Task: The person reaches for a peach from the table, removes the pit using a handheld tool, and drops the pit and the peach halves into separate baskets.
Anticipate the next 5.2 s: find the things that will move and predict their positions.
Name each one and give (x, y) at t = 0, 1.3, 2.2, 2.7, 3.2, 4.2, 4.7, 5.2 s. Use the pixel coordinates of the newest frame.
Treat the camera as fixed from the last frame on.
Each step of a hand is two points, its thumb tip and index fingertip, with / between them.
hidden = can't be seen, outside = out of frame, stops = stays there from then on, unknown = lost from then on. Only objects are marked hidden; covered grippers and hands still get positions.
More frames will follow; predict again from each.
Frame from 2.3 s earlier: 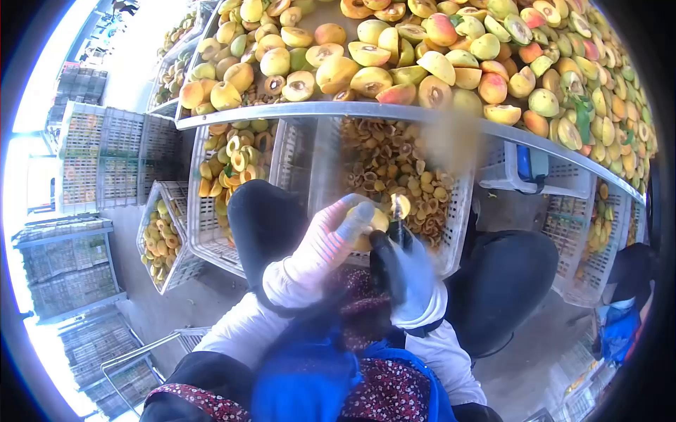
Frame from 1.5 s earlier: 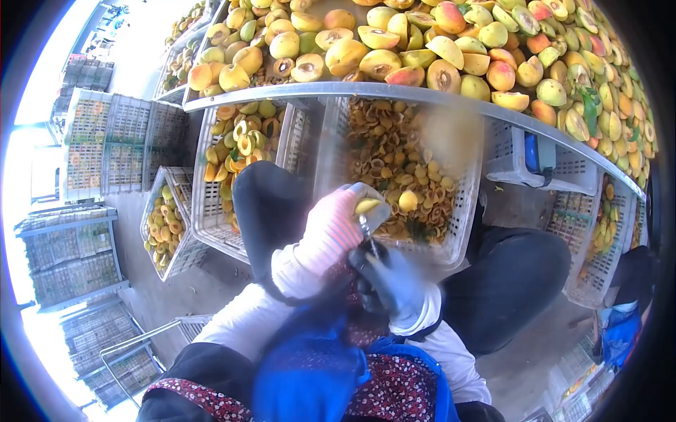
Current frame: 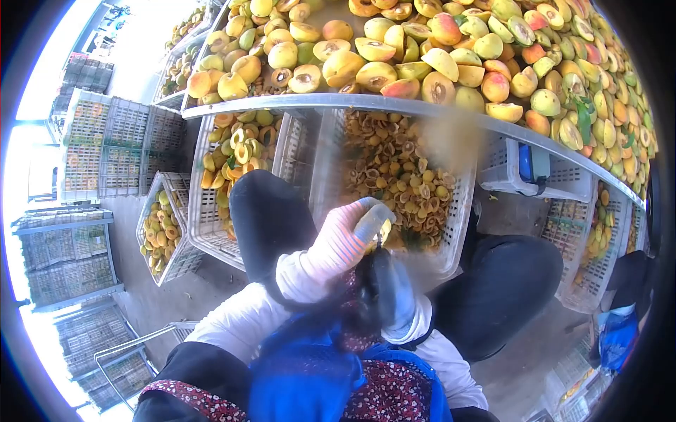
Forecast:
metal pitting tool: (378, 243) (393, 222) (374, 230) (376, 244) (371, 245) (381, 237) (374, 224) (404, 200)
yellow-orange peach half: (342, 68) (342, 68) (364, 208) (378, 218) (375, 219) (314, 200) hidden hidden
yellow peach half: (305, 79) (305, 79) (305, 79) (305, 79) (305, 79) (305, 79) (311, 74) (356, 184)
peach pit: hidden hidden hidden hidden hidden (382, 227) (375, 211) hidden
left hand: (384, 209)/(392, 217) (319, 106)/(296, 76) (362, 184)/(373, 184) (389, 206)/(385, 198) (385, 212)/(382, 197) (290, 177)/(307, 177) (314, 78)/(296, 71) (374, 181)/(365, 154)
right hand: (380, 265)/(364, 270) (400, 230)/(375, 244) (368, 239)/(385, 230) (373, 258)/(368, 251) (384, 243)/(365, 266) (392, 241)/(370, 265) (385, 228)/(359, 246) (375, 229)/(376, 221)

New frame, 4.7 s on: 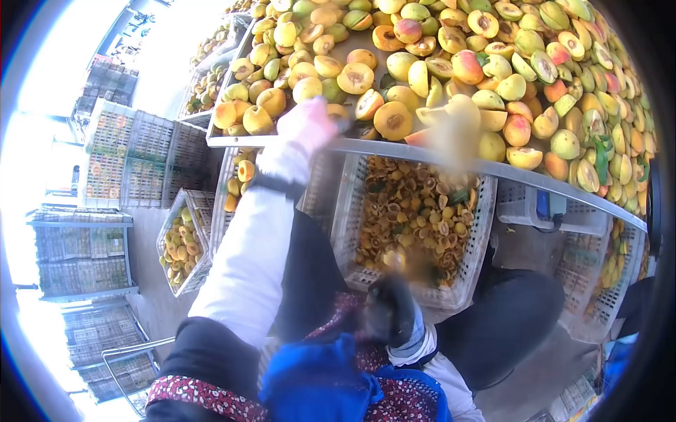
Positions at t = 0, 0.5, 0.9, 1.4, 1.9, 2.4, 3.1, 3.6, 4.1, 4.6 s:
metal pitting tool: (391, 270) (421, 250) (390, 278) (392, 286) (406, 295) (397, 261) (406, 265) (397, 286) (397, 291) (398, 271)
yellow peach half: (336, 115) (377, 235) (387, 263) (390, 274) (377, 268) hidden hidden hidden hidden hidden
yellow-orange peach half: (393, 120) (393, 120) (393, 120) (393, 120) (393, 120) (393, 120) (405, 251) (401, 266) (403, 272) hidden
left hand: (339, 121)/(321, 110) (394, 235)/(386, 206) (371, 246)/(391, 242) (390, 257)/(403, 258) (365, 244)/(390, 253) (395, 135)/(381, 107) (402, 233)/(413, 235) (411, 253)/(415, 254) (405, 253)/(418, 260) (282, 172)/(261, 163)
right hand: (401, 275)/(376, 290) (392, 277)/(393, 268) (386, 291)/(390, 280) (385, 308)/(392, 289) (420, 293)/(402, 322) (404, 273)/(382, 286) (399, 286)/(410, 269) (392, 299)/(382, 299) (408, 290)/(392, 312) (404, 274)/(383, 289)

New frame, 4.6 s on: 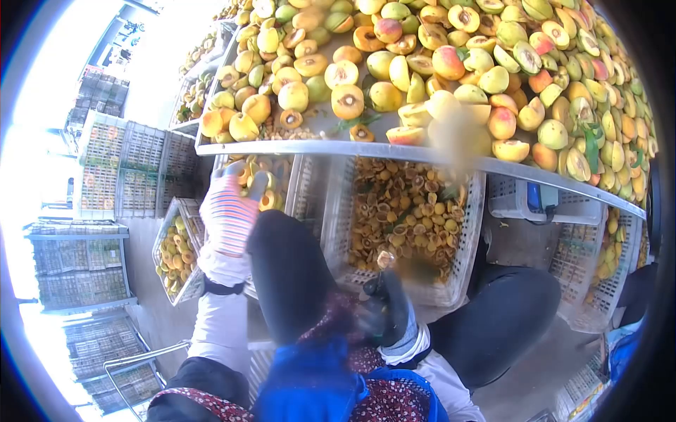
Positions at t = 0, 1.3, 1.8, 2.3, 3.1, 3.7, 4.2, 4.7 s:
metal pitting tool: (386, 270) (394, 279) (384, 291) (389, 275) (408, 255) (397, 268) (396, 277) (390, 282)
yellow-orange peach half: (348, 101) (393, 263) (395, 268) (269, 218) hidden hidden hidden hidden
yellow-orange peach half: (293, 96) (293, 96) (293, 96) (293, 96) (352, 127) (386, 250) (390, 260) (387, 263)
left hand: (266, 177)/(246, 169) (391, 247)/(398, 243) (404, 261)/(408, 253) (256, 201)/(265, 196) (364, 143)/(364, 113) (385, 242)/(389, 228) (394, 252)/(398, 243) (393, 253)/(397, 252)
right hand: (392, 273)/(371, 288) (388, 294)/(393, 276) (398, 291)/(376, 317) (399, 278)/(378, 298) (404, 267)/(386, 278) (392, 285)/(394, 277) (390, 297)/(391, 286) (383, 300)/(371, 304)

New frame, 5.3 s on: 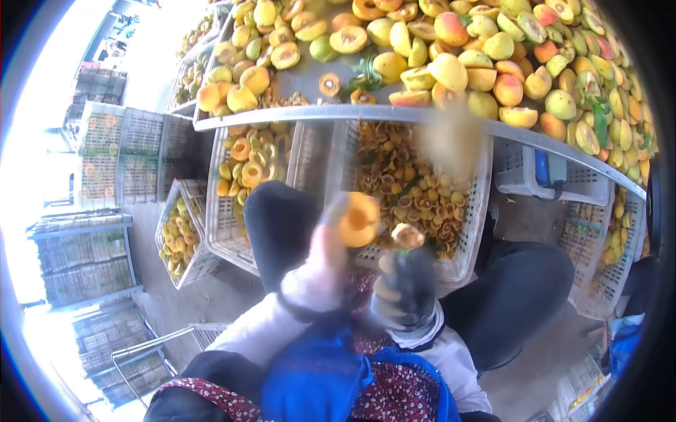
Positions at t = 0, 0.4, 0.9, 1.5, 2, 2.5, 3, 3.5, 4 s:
metal pitting tool: (402, 249) (401, 232) (405, 231) (412, 220) (388, 248) (386, 255) (381, 259) (395, 242) (397, 230)
yellow peach half: (285, 56) (285, 56) (316, 111) (381, 238) (384, 233) (389, 238) (387, 236) (316, 210) hidden
green-skinned peach half: (323, 49) (323, 49) (323, 49) (323, 49) (323, 49) (323, 49) (323, 49) (323, 49) (337, 64)
peach pit: (408, 235) (402, 222) hidden hidden hidden hidden hidden hidden hidden
left hand: (342, 195)/(363, 204) (284, 103)/(279, 94) (325, 88)/(313, 75) (387, 220)/(398, 222) (369, 221)/(387, 217) (382, 228)/(391, 227) (395, 225)/(403, 226) (292, 188)/(315, 189) (343, 75)/(323, 61)
right hand: (414, 248)/(397, 275) (405, 245)/(384, 258) (407, 244)/(388, 248) (388, 243)/(387, 230) (388, 267)/(391, 251) (388, 269)/(387, 264) (399, 255)/(376, 280) (407, 248)/(390, 267) (403, 243)/(380, 259)

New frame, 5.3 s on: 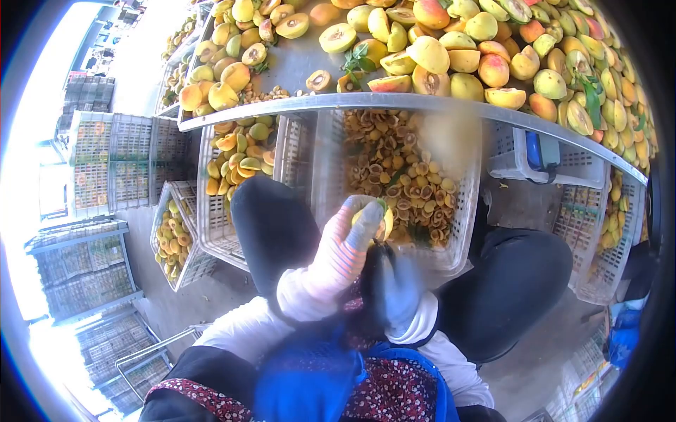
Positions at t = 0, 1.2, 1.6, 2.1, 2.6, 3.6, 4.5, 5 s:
metal pitting tool: (381, 243) (376, 245) (395, 236) (392, 223) (392, 227) (436, 202) (383, 236) (395, 236)
green-skinned peach half: (375, 222) (375, 225) (362, 226) hidden hidden hidden hidden hidden
red-blushed peach half: (389, 84) (389, 84) (389, 84) (389, 84) (389, 84) (412, 165) (374, 217) (385, 219)
left hand: (378, 211)/(384, 206) (383, 215)/(394, 207) (351, 202)/(369, 208) (237, 131)/(222, 113) (377, 72)/(368, 75) (409, 186)/(427, 138) (365, 207)/(380, 197) (391, 200)/(403, 207)
right hand: (375, 263)/(381, 240) (386, 243)/(376, 270) (406, 239)/(390, 264) (395, 233)/(374, 250) (395, 231)/(374, 244) (417, 226)/(404, 224) (377, 262)/(385, 246) (386, 263)/(390, 243)

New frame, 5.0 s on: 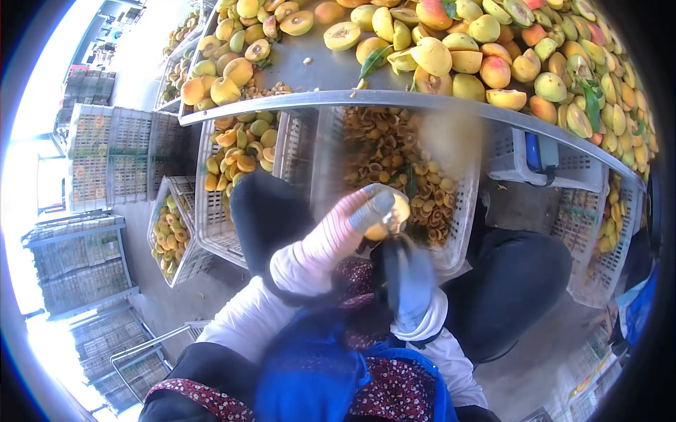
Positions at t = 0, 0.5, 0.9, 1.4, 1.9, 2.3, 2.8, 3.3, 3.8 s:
metal pitting tool: (395, 232) (390, 243) (387, 231) (391, 219) (434, 196) (370, 225) (377, 240) (379, 242) (389, 221)
red-blushed peach half: (387, 214) (390, 221) (263, 178) hidden hidden hidden hidden hidden hidden
pale yellow peach half: (342, 35) (342, 35) (342, 35) (341, 33) (391, 205) (365, 210) (376, 219) (382, 222) hidden
left hand: (392, 195)/(404, 203) (403, 209)/(413, 208) (248, 161)/(261, 154) (353, 51)/(339, 24) (381, 233)/(397, 182) (353, 189)/(368, 185) (381, 204)/(388, 206) (369, 193)/(391, 202) (273, 84)/(257, 62)
right hand: (386, 259)/(390, 240) (402, 242)/(384, 265) (399, 242)/(370, 258) (395, 229)/(372, 244) (393, 222)/(400, 210) (370, 246)/(381, 237) (373, 260)/(380, 243) (395, 238)/(379, 265) (391, 228)/(370, 244)

